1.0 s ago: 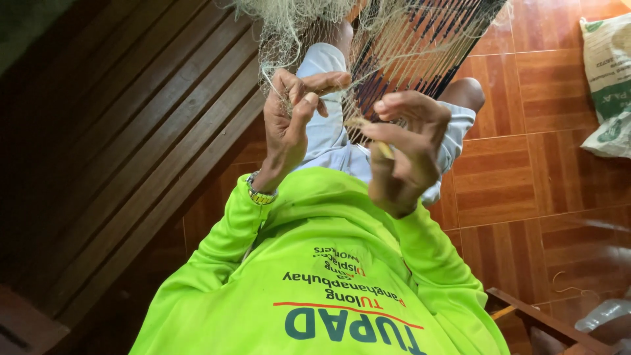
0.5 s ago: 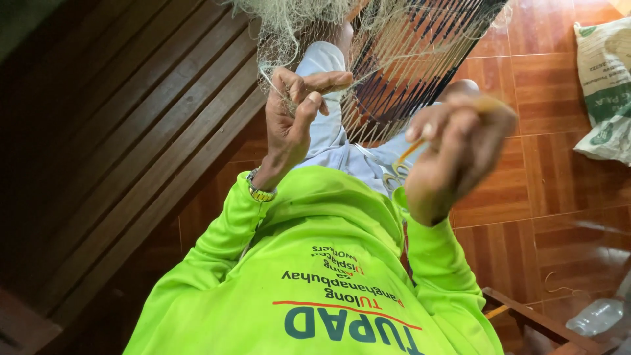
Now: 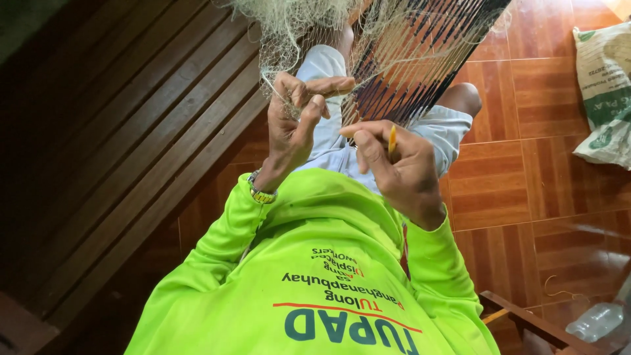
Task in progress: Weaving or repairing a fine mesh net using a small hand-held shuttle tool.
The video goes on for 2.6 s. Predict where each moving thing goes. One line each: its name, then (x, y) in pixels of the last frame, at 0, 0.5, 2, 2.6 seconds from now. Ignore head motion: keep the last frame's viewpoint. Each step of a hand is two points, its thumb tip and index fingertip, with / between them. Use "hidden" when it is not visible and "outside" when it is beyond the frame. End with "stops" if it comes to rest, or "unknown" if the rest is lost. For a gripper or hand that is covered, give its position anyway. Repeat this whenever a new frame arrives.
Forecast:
small yellow netting shuttle: (392, 141) (370, 164) (342, 153) (346, 104)
white fine mesh net: (291, 32) (296, 31) (292, 25) (286, 20)
left hand: (322, 95)/(307, 104) (322, 93)/(309, 104) (343, 93)/(312, 108) (324, 89)/(299, 104)
right hand: (359, 135)/(344, 130) (339, 137)/(326, 125) (322, 142)/(319, 108) (354, 123)/(345, 96)

